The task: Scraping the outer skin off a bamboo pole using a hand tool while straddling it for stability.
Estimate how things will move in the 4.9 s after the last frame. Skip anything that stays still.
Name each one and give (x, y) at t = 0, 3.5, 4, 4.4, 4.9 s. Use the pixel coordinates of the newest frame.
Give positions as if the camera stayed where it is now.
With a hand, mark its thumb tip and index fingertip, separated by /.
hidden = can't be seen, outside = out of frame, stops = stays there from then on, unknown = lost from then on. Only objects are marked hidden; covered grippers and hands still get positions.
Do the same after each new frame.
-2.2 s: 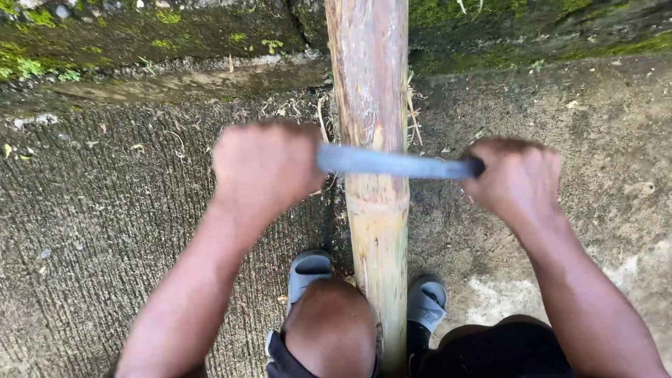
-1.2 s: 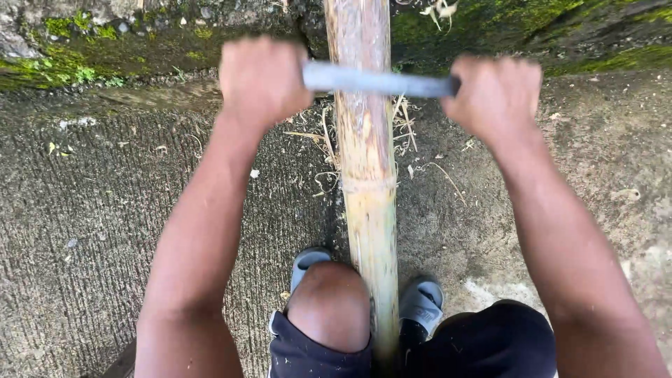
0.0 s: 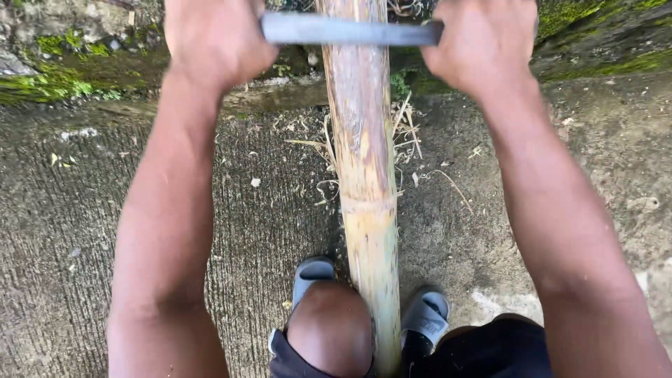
long metal scraping blade: (353, 31) hidden (392, 161) (387, 181) (381, 204)

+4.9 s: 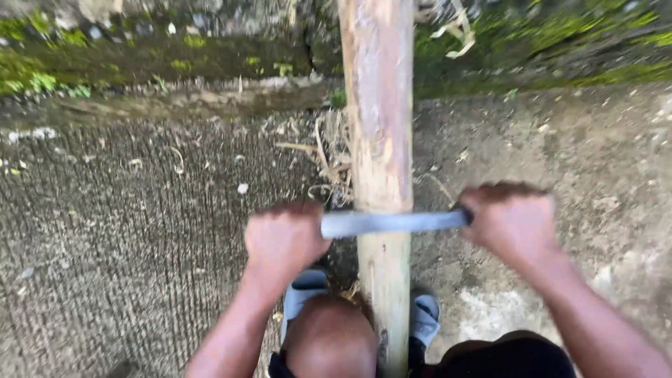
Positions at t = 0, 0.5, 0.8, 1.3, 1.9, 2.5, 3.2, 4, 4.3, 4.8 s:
long metal scraping blade: (397, 223) (390, 153) (386, 113) (398, 20) (391, 84) (395, 212) (404, 156) (396, 158) (394, 178) (392, 144)
left hand: (319, 212)/(309, 216) outside (317, 114)/(294, 102) (299, 34)/(294, 31) (297, 99)/(297, 101) (323, 214)/(315, 209) (330, 159)/(317, 160) (315, 175)/(303, 171) (308, 175)/(300, 175) (304, 154)/(297, 149)
right hand: (467, 197)/(477, 206) outside (458, 101)/(477, 107) (483, 28)/(495, 26) (465, 73)/(474, 73) (457, 197)/(472, 210) (474, 145)/(478, 149) (460, 144)/(468, 150) (467, 145)/(475, 158) (461, 125)/(471, 130)

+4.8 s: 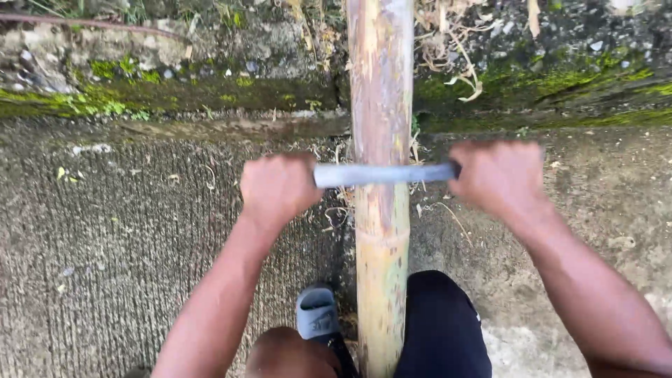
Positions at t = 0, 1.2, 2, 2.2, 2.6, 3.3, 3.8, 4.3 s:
long metal scraping blade: (388, 174) (386, 19) (387, 115) (390, 226) (371, 111) (374, 91) (376, 76) (371, 227)
left hand: (310, 179)/(304, 174) (303, 44)/(300, 38) (308, 115)/(302, 112) (317, 207)/(310, 207) (294, 107)/(288, 101) unknown
right hand: (453, 160)/(462, 165) (456, 35)/(462, 28) (459, 117)/(467, 126) (456, 199)/(461, 209) (443, 111)/(453, 115) unknown

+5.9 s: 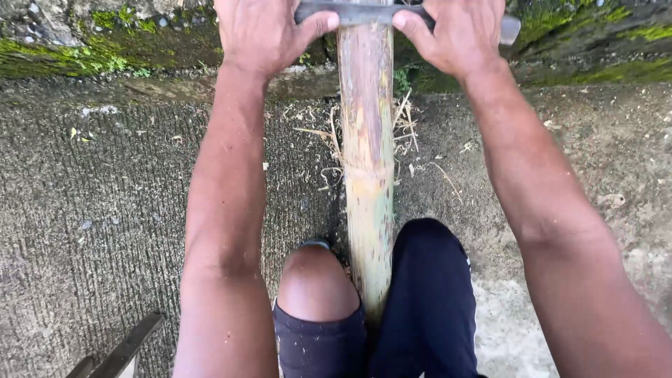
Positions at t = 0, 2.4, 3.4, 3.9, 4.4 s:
long metal scraping blade: (370, 14) outside outside outside outside
left hand: (338, 24)/outside outside outside unknown
right hand: (404, 26)/(423, 17) outside outside/(422, 5) outside (392, 3)/(423, 18)

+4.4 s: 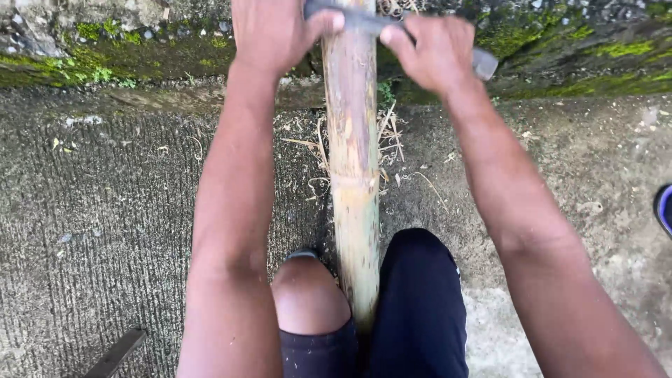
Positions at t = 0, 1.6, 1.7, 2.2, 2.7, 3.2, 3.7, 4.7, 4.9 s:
long metal scraping blade: (365, 22) (362, 46) (360, 63) (366, 163) (365, 146) (363, 143) (367, 139) (362, 92) (365, 178)
right hand: (381, 34)/(411, 46) (369, 53)/(386, 41) (368, 70)/(396, 73) (377, 168)/(403, 178) (373, 149)/(404, 158) (366, 144)/(398, 152) (368, 142)/(405, 151) (372, 106)/(404, 115) (380, 179)/(408, 188)

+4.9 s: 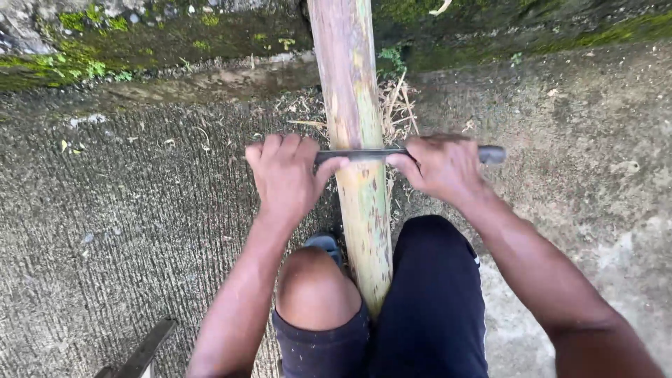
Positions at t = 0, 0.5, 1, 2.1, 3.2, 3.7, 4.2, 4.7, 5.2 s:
long metal scraping blade: (374, 154) (373, 141) (372, 85) (369, 49) (368, 42) (393, 181) (366, 109) (374, 172) (352, 18)
left hand: (344, 155)/(308, 152) (344, 138)/(308, 130) (341, 101)/(301, 89) (328, 66)/(292, 55) (331, 66)/(296, 62) (343, 193)/(323, 183) (292, 103)/(276, 121) (289, 151)/(286, 153) (256, 38)/(257, 42)
right hand: (391, 155)/(422, 162) (389, 134)/(425, 145) (385, 93)/(427, 105) (380, 60)/(418, 68) (390, 64)/(418, 58) (405, 189)/(425, 187) (405, 112)/(432, 121) (420, 147)/(434, 154) (413, 16)/(417, 18)

